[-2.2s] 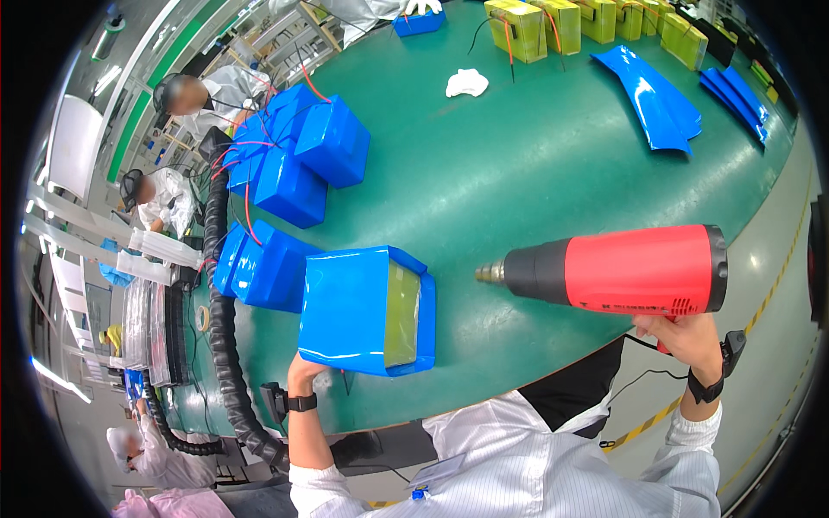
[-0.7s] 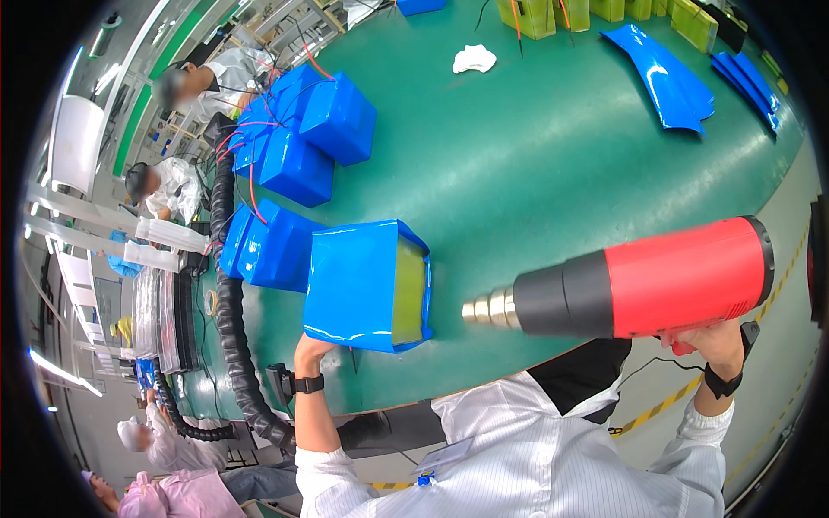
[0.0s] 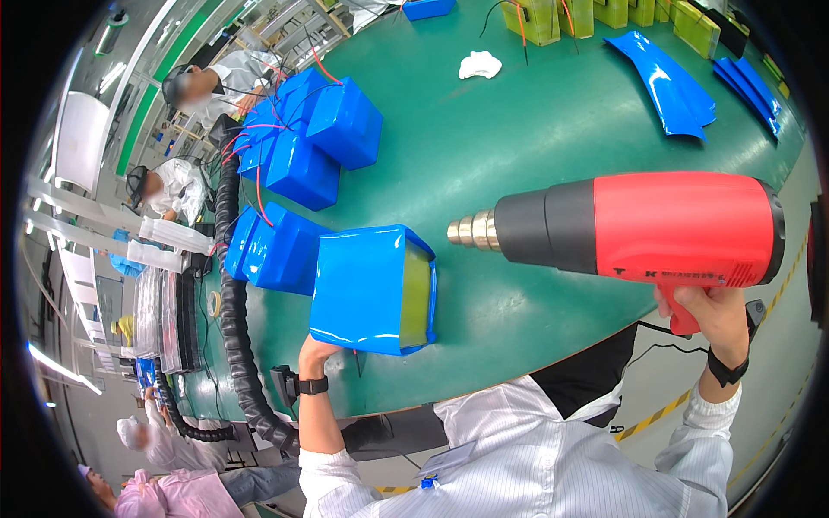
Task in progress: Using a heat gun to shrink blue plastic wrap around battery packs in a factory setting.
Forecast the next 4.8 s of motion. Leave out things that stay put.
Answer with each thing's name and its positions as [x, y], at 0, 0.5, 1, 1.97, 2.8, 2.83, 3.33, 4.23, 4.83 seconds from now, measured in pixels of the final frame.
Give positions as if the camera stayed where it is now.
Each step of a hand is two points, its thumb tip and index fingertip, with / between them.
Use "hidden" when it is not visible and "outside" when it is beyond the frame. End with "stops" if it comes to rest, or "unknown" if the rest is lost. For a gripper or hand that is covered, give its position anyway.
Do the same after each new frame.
red and black heat gun: [635, 228] [635, 247] [637, 322] [626, 311] [719, 213] [718, 213] [728, 229] [678, 259] [665, 253]
battery pack in blue shrink wrap: [373, 290] [372, 291] [373, 290] [374, 292] [457, 207] [459, 199] [460, 165] [471, 195] [433, 211]
left hand: [356, 330]/[352, 318] [359, 326]/[354, 312] [360, 325]/[355, 312] [363, 338]/[360, 322] [540, 252]/[473, 225] [548, 241]/[482, 213] [495, 253]/[531, 216] [518, 145]/[509, 151] [461, 137]/[456, 148]
right hand: [669, 290]/[667, 271] [670, 309]/[672, 291] [657, 374]/[656, 337] [665, 356]/[670, 316] [729, 268]/[724, 260] [728, 270]/[724, 261] [733, 277]/[725, 270] [683, 310]/[687, 297] [668, 306]/[673, 289]

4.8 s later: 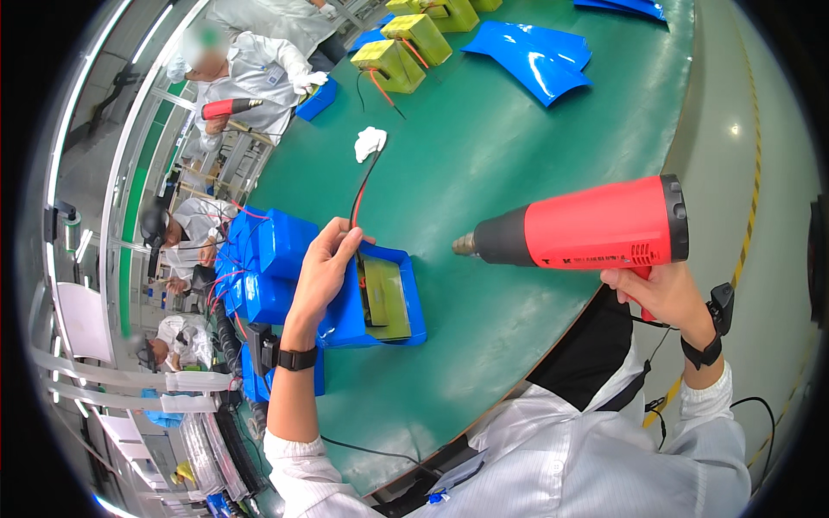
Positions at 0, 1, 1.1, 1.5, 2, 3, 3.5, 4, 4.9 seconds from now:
red and black heat gun: [579, 229] [536, 236] [544, 251] [559, 281] [558, 283] [551, 291] [565, 274] [551, 135] [452, 131]
battery pack in blue shrink wrap: [368, 298] [366, 306] [366, 306] [368, 306] [364, 307] [353, 308] [353, 307] [345, 303] [343, 304]
left hand: [360, 230]/[364, 238] [346, 242]/[354, 244] [346, 241]/[354, 243] [346, 239]/[354, 243] [347, 239]/[353, 243] [344, 226]/[352, 226] [350, 225]/[359, 223] [426, 327]/[443, 307] [430, 318]/[446, 294]
right hand: [604, 278]/[607, 256] [568, 284]/[568, 256] [577, 295]/[574, 256] [590, 328]/[590, 299] [592, 334]/[590, 302] [626, 335]/[606, 294] [609, 347]/[605, 310] [603, 161]/[600, 161] [497, 158]/[503, 134]

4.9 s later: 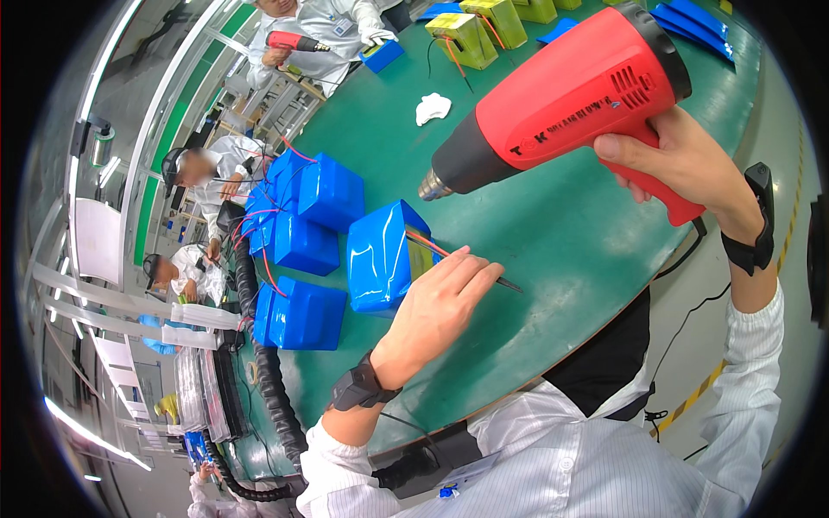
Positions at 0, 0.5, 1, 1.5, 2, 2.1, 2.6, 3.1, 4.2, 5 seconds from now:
red and black heat gun: [551, 106] [535, 98] [572, 125] [596, 155] [596, 221] [585, 231] [571, 237] [569, 247] [584, 147] [571, 242]
battery pack in blue shrink wrap: [389, 258] [388, 261] [407, 269] [398, 268] [374, 290] [375, 288] [375, 290] stops
left hand: [473, 289]/[497, 267] [477, 287]/[498, 266] [395, 207]/[403, 196] [404, 194]/[403, 204] [329, 230]/[334, 246] [324, 239]/[328, 255] [320, 246]/[325, 261] [320, 248]/[325, 260] [322, 277]/[325, 270] [324, 303]/[314, 288]
right hand: [596, 140]/[592, 122] [577, 136]/[579, 118] [604, 166]/[604, 149] [629, 199]/[626, 177] [634, 267]/[628, 244] [622, 280]/[619, 254] [607, 292]/[602, 267] [603, 303]/[608, 294] [675, 213]/[678, 194] [606, 285]/[607, 259]

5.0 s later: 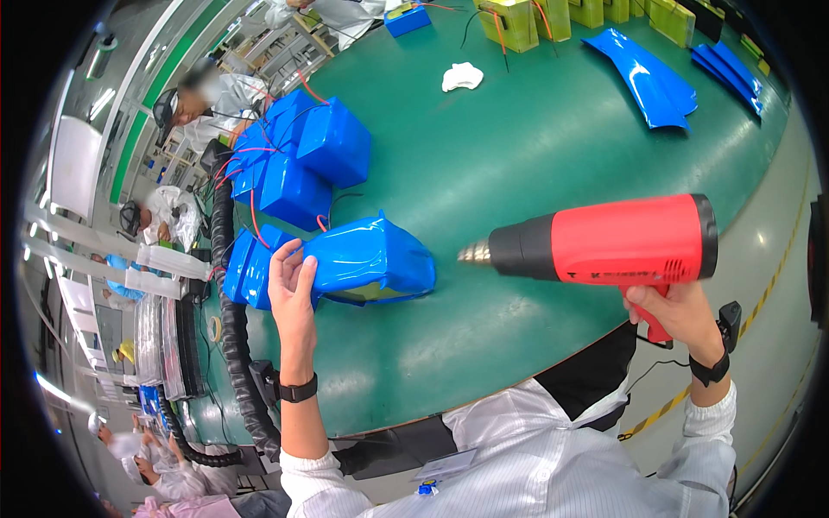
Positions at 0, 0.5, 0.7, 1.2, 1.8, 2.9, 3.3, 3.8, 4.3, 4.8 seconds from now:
red and black heat gun: [598, 241] [593, 267] [596, 287] [588, 298] [596, 294] [606, 282] [595, 269] [596, 266] [594, 274] [615, 263]
left hand: [312, 261]/[301, 242] [314, 240]/[305, 219] [310, 241]/[304, 218] [308, 240]/[303, 218] [309, 239]/[308, 216] [305, 255]/[303, 234] [308, 245]/[301, 221] [318, 218]/[314, 189] [319, 217]/[319, 189] [320, 215]/[320, 192]
right hand: [627, 290]/[630, 265] [616, 331]/[616, 307] [617, 339]/[620, 310] [606, 357]/[610, 324] [616, 347]/[618, 321] [622, 341]/[628, 311] [613, 322]/[616, 298] [613, 325]/[618, 299] [611, 333]/[614, 313] [627, 328]/[630, 306]

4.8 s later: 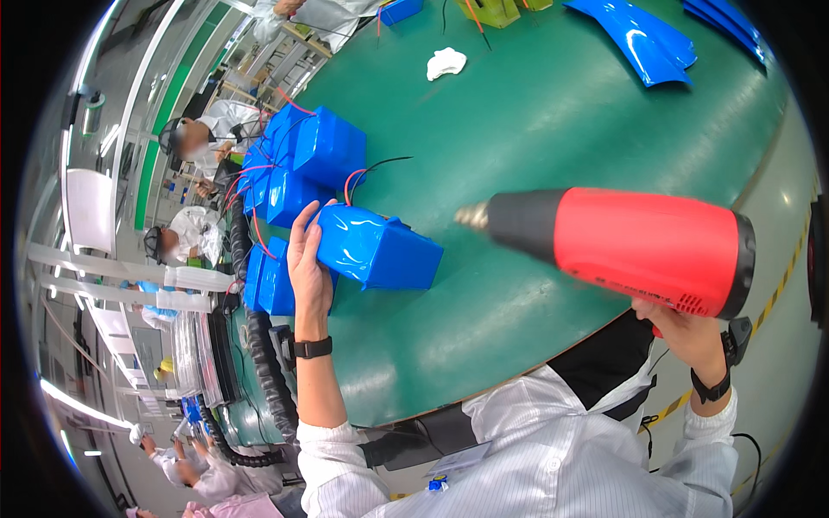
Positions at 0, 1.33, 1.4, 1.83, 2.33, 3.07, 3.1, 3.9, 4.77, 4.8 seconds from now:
red and black heat gun: [615, 242] [661, 240] [661, 244] [708, 182] [625, 14] outside outside [600, 21] [722, 60] [726, 60]
battery pack in blue shrink wrap: [377, 249] [406, 274] [405, 274] [423, 256] [455, 235] [464, 234] stops
left hand: [318, 225]/[317, 202] [413, 337]/[355, 305] [412, 337]/[355, 306] [473, 315]/[412, 308] [540, 384]/[550, 384] [518, 351]/[511, 323] [516, 352]/[511, 325] [506, 347]/[507, 329] [505, 353]/[505, 339] [504, 353]/[506, 339]
right hand: [632, 314]/[635, 289] [684, 314]/[684, 284] [683, 317]/[686, 290] [759, 269]/[755, 242] unknown

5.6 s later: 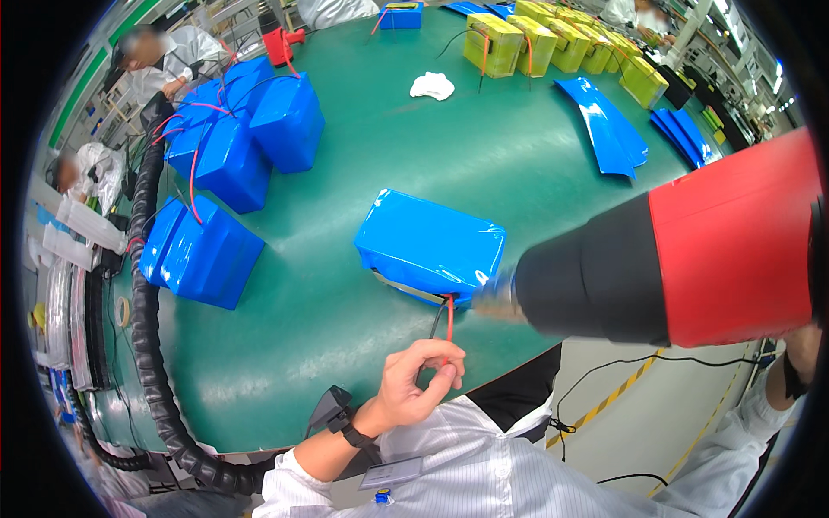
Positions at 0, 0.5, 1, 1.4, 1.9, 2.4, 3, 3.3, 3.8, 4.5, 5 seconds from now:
red and black heat gun: hidden hidden [702, 206] [705, 212] [700, 195] [647, 321] [630, 333] [629, 311] [629, 309] [609, 324] [603, 330]
battery pack in blue shrink wrap: [430, 247] [437, 247] [433, 247] [424, 249] [417, 249] [419, 250] [439, 251] [447, 254] [442, 256] [444, 260] [442, 264]
left hand: [448, 365]/[456, 352] [452, 366]/[464, 351] [448, 366]/[460, 352] [445, 366]/[452, 353] [430, 368]/[435, 352] [420, 364]/[412, 340] [381, 320]/[362, 288] [428, 267]/[440, 188] [452, 315]/[470, 211] [439, 308]/[484, 218] [430, 306]/[468, 214]

